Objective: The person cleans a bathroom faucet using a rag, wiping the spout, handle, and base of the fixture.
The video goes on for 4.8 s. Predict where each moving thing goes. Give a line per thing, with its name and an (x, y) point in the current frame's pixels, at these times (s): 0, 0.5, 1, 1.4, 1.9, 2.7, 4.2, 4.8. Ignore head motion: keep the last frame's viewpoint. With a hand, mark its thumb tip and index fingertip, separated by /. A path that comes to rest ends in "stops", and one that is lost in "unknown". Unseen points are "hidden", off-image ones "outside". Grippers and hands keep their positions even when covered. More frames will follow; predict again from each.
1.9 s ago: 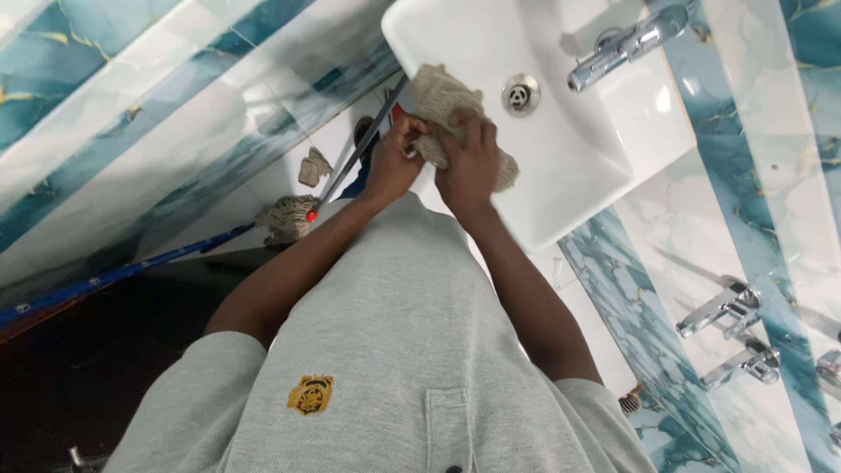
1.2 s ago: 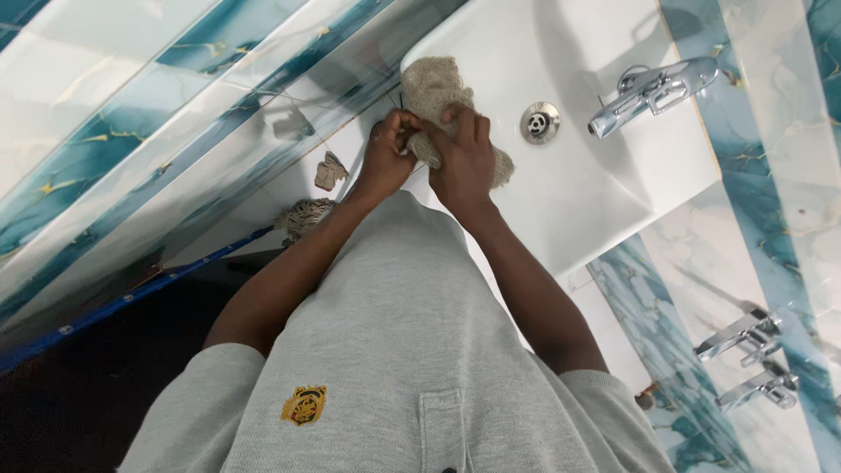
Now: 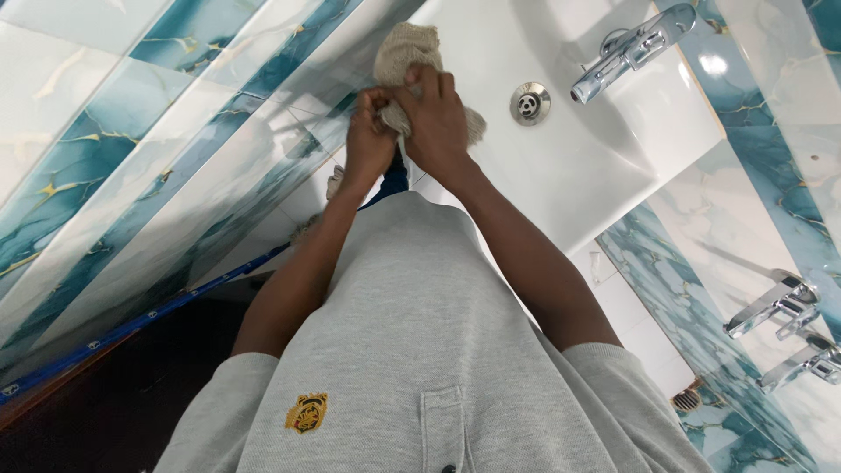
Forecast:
beige mesh rag: (415, 74) (414, 66) (479, 161) (544, 238) (591, 248) (609, 235) (715, 163) (728, 161)
left hand: (399, 123)/(390, 96) (385, 110)/(384, 82) (454, 197)/(457, 174) (522, 270)/(520, 247) (569, 285)/(583, 256) (587, 268)/(591, 246) (699, 194)/(715, 172) (708, 184)/(727, 166)
right hand: (415, 123)/(387, 93) (405, 112)/(385, 82) (478, 206)/(462, 184) (523, 274)/(531, 261) (563, 274)/(590, 261) (569, 260)/(599, 251) (679, 189)/(709, 174) (690, 186)/(717, 173)

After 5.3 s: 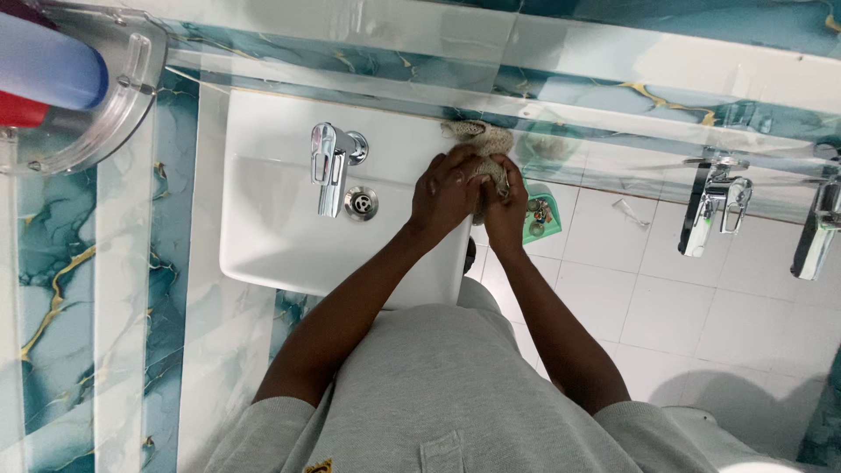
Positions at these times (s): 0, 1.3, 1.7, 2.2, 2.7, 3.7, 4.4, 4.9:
beige mesh rag: (484, 150) (486, 188) (490, 159) (474, 247) (443, 319) (372, 322) (292, 286) (261, 283)
left hand: (480, 176)/(477, 156) (479, 217)/(474, 196) (485, 182)/(480, 162) (462, 277)/(462, 261) (425, 348)/(429, 333) (348, 335)/(347, 323) (297, 312)/(290, 298) (260, 305)/(251, 295)
right hand: (484, 177)/(492, 157) (482, 211)/(488, 194) (489, 174)/(495, 157) (472, 268)/(480, 247) (434, 340)/(448, 326) (358, 337)/(361, 320) (291, 330)/(278, 306) (278, 327)/(246, 302)

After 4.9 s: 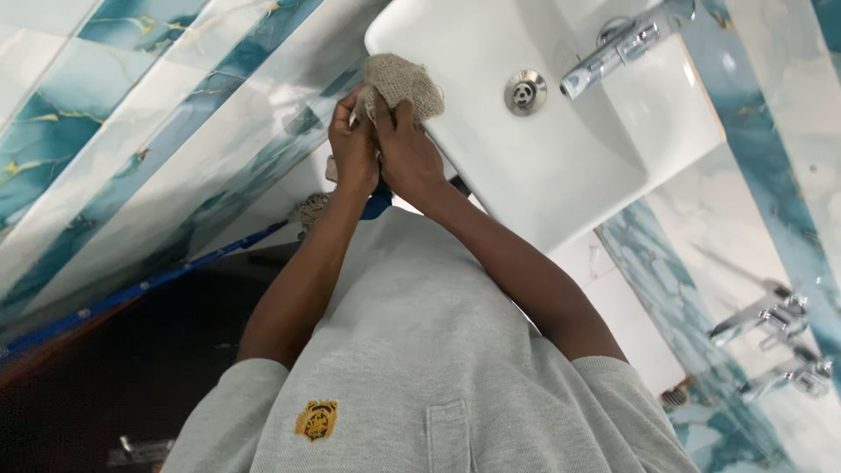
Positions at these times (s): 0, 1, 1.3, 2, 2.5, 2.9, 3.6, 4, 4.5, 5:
beige mesh rag: (399, 89) outside outside outside outside outside outside outside outside outside
left hand: (371, 109)/(367, 90) (440, 21)/outside (481, 23)/outside (461, 10)/outside (413, 43)/outside outside outside outside outside outside
right hand: (386, 150)/(380, 98) (436, 39)/(446, 29) (489, 16)/outside (470, 25)/outside (436, 51)/(428, 11) (501, 2)/outside outside outside outside outside

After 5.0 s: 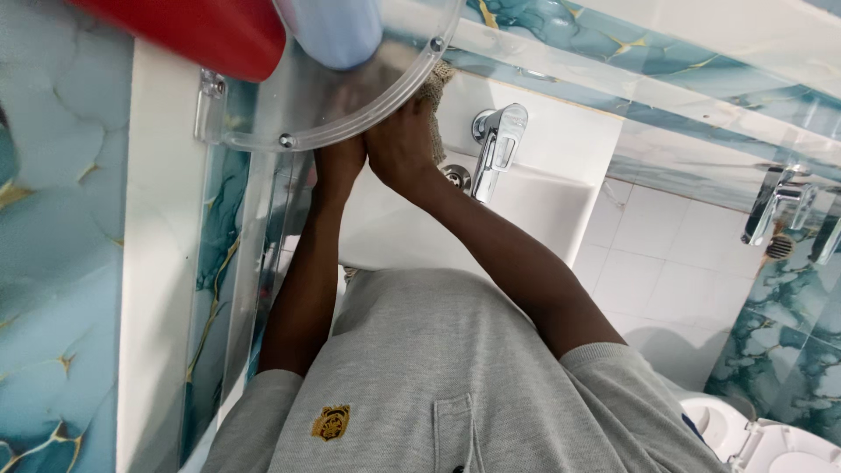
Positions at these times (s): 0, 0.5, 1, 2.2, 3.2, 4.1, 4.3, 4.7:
beige mesh rag: (423, 84) (463, 86) (432, 109) (605, 141) (569, 140) (581, 211) (519, 214) (478, 200)
left hand: (360, 120)/(357, 99) (406, 122)/(417, 81) (412, 142)/(407, 122) (611, 210)/(570, 158) (560, 223)/(552, 177) (560, 250)/(555, 218) (503, 256)/(497, 237) (482, 244)/(470, 213)
right hand: (376, 141)/(375, 116) (409, 152)/(432, 88) (423, 160)/(419, 120) (579, 197)/(589, 166) (555, 187)/(553, 163) (557, 256)/(565, 226) (511, 262)/(510, 239) (490, 248)/(482, 209)

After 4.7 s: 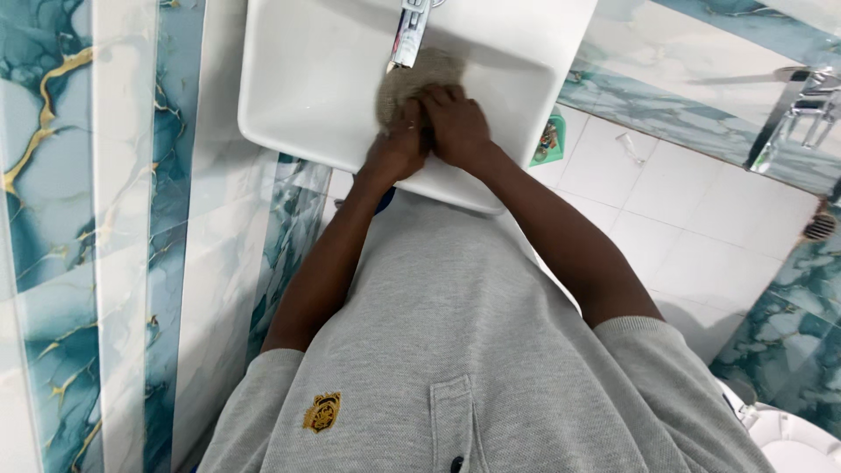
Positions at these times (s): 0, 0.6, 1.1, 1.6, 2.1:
beige mesh rag: (418, 84) (318, 84) (257, 113) (367, 154) (471, 215)
left hand: (422, 141)/(411, 102) (332, 136)/(330, 100) (302, 171)/(270, 135) (414, 197)/(385, 167) (496, 250)/(467, 223)
right hand: (430, 145)/(421, 95) (329, 123)/(320, 88) (290, 161)/(273, 126) (396, 192)/(386, 163) (475, 252)/(462, 223)

